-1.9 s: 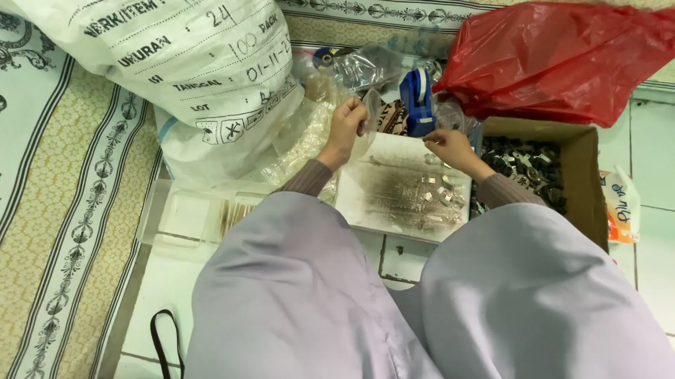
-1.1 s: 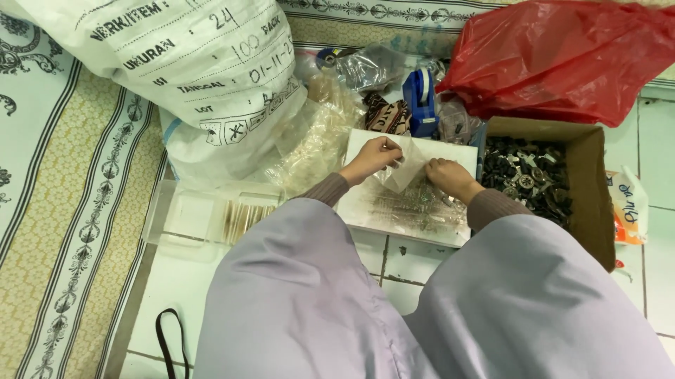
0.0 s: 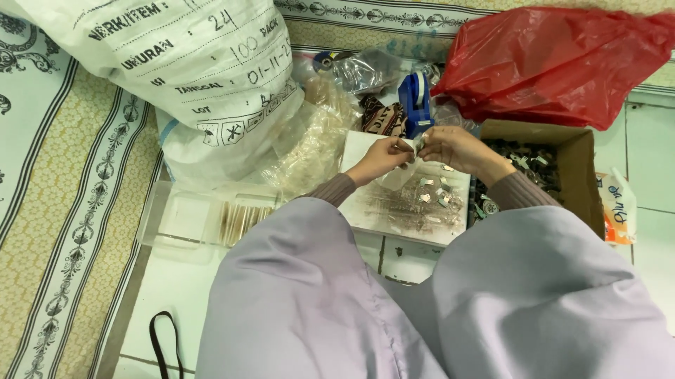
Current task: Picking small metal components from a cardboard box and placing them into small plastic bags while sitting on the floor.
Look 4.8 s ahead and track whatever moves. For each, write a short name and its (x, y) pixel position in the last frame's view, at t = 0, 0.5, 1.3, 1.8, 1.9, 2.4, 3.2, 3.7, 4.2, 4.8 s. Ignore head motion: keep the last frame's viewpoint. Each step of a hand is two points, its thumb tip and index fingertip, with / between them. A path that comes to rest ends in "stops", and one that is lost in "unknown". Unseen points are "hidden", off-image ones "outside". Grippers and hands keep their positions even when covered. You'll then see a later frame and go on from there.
small clear plastic bag: (401, 165) (404, 163) (408, 160) (367, 113) (366, 117) (411, 163) (426, 173) (390, 131) (428, 168) (427, 178)
small metal component: (427, 182) (427, 182) (427, 182) (427, 182) (427, 182) (433, 173) (442, 159) hidden hidden hidden
small metal component: (425, 197) (425, 197) (425, 197) (425, 197) (425, 197) hidden hidden hidden hidden (451, 162)
left hand: (412, 157)/(413, 152) (419, 160)/(417, 154) (413, 151)/(410, 146) (364, 94)/(361, 93) (366, 100)/(363, 98) (419, 157)/(419, 151) (438, 168)/(434, 165) (389, 122)/(386, 123) (429, 165)/(428, 160) (439, 169)/(437, 166)
right hand: (427, 138)/(424, 140) (433, 136)/(433, 138) (433, 148)/(426, 145) (441, 127)/(439, 113) (427, 165)/(423, 152) (423, 189)/(422, 187) (443, 165)/(444, 153) (427, 194)/(424, 185) (420, 201)/(418, 199) (451, 162)/(453, 157)

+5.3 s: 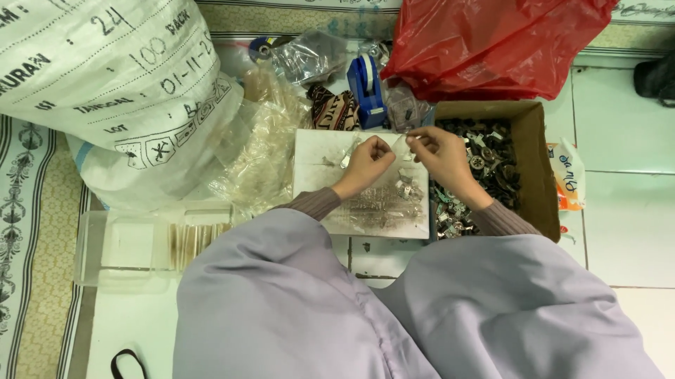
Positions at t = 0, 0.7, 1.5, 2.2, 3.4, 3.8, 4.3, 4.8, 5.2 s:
small clear plastic bag: (390, 162) (389, 152) (392, 172) (331, 125) (394, 176) (390, 177) (344, 136) (405, 179) (379, 174)
small metal component: (404, 182) (404, 182) hidden hidden (410, 168) hidden hidden hidden hidden
left hand: (390, 154)/(391, 152) (397, 150)/(392, 144) (399, 165)/(397, 161) (325, 109)/(322, 109) (403, 171)/(400, 165) (402, 167)/(399, 162) (344, 123)/(336, 122) (409, 177)/(405, 173) (390, 167)/(385, 163)
right hand: (411, 141)/(410, 135) (407, 157)/(406, 150) (405, 154)/(413, 158) (408, 173)/(408, 162) (409, 170)/(412, 167) (415, 153)/(412, 150) (405, 197)/(391, 176) (402, 185)/(406, 187) (406, 184)/(399, 178)

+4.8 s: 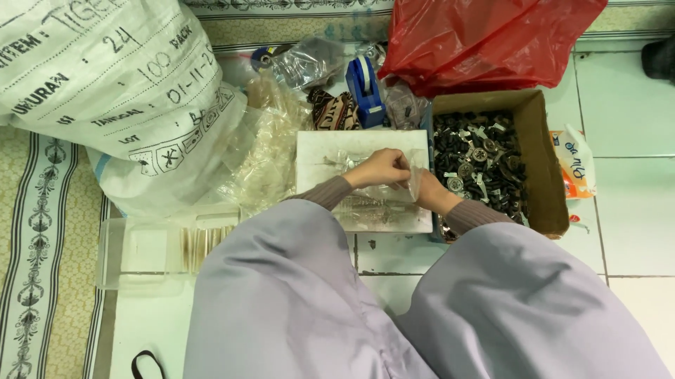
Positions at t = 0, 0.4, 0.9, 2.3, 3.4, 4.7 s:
small clear plastic bag: (407, 177) (381, 174) (381, 174) (384, 169) (367, 138) (410, 98)
left hand: (410, 175)/(407, 171) (391, 166)/(386, 162) (390, 167)/(386, 163) (392, 160)/(389, 155) (364, 110)/(360, 107) (380, 125)/(382, 127)
right hand: (406, 184)/(410, 186) (410, 183)/(403, 177) (406, 185)/(403, 181) (406, 146)/(406, 149) (402, 121)/(401, 97) (443, 98)/(426, 92)

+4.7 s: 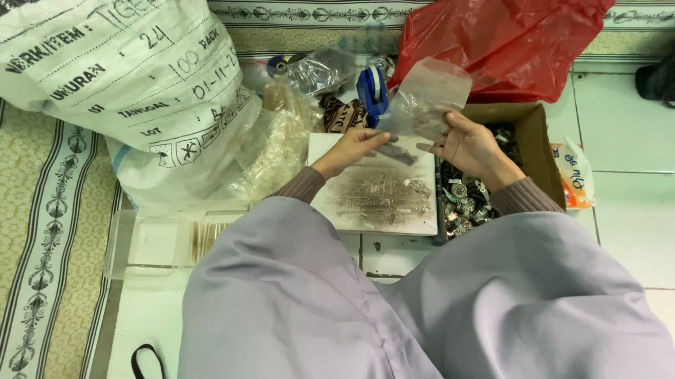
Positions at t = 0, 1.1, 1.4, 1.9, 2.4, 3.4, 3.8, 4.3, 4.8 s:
small clear plastic bag: (420, 111) (398, 144) (398, 143) (397, 156) (397, 150) (399, 153) (396, 149) stops
left hand: (390, 136)/(391, 137) (384, 135)/(385, 130) (384, 131)/(386, 122) (369, 136)/(380, 141) (378, 138)/(379, 120) (379, 148)/(373, 145) (373, 137)/(380, 138) (381, 147)/(383, 135) (383, 138)/(386, 131)
right hand: (452, 113)/(436, 106) (418, 140)/(407, 136) (424, 133)/(419, 124) (430, 140)/(417, 143) (420, 146)/(420, 123) (421, 144)/(422, 130) (427, 139)/(420, 137) stops

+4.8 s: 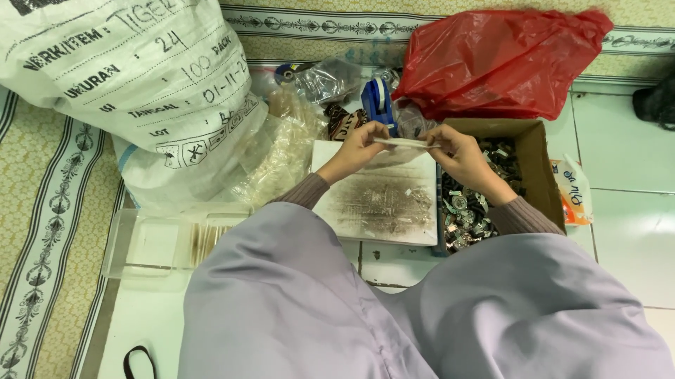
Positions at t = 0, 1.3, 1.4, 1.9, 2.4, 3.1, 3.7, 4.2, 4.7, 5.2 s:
left hand: (388, 144)/(392, 137) (397, 150)/(404, 141) (392, 149)/(402, 142) (396, 152)/(403, 139) (401, 159)/(409, 154) (397, 143)/(405, 139) (402, 149)/(410, 146) (398, 138)/(402, 147) (406, 146)/(407, 151) (391, 135)/(388, 146)
right hand: (429, 149)/(427, 144) (420, 155)/(420, 149) (421, 154)/(419, 152) (425, 158)/(416, 154) (419, 148)/(411, 138) (426, 148)/(418, 122) (426, 143)/(412, 134) (420, 155)/(418, 118) (422, 144)/(416, 135) (427, 150)/(404, 140)

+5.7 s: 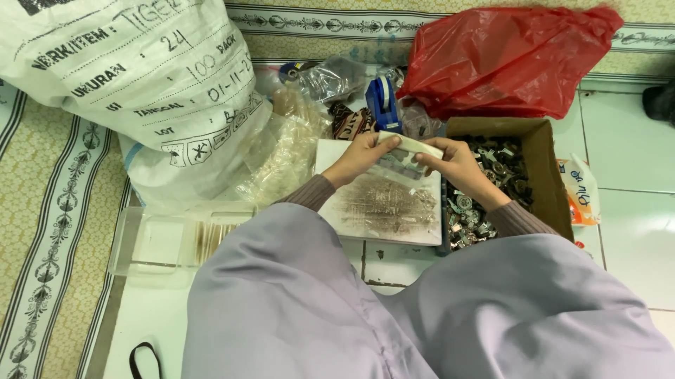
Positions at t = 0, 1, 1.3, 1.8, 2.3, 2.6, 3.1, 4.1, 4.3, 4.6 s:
small clear plastic bag: (405, 158) (403, 152) (396, 145) (357, 115) (350, 114) (353, 115) (354, 116) (358, 123) stops
left hand: (404, 135)/(400, 152) (408, 148)/(406, 142) (401, 140)/(397, 136) (356, 114)/(353, 116) (351, 112)/(349, 115) (354, 113)/(352, 116) (345, 115)/(347, 121) (350, 120)/(352, 125) stops
right hand: (418, 156)/(414, 146) (418, 149)/(416, 146) (427, 129)/(416, 129) (397, 121)/(403, 118) (391, 119)/(399, 117) (394, 120)/(394, 121) (391, 121)/(396, 125) (392, 140)/(396, 142) (397, 139)/(398, 143) (399, 140)/(400, 140)

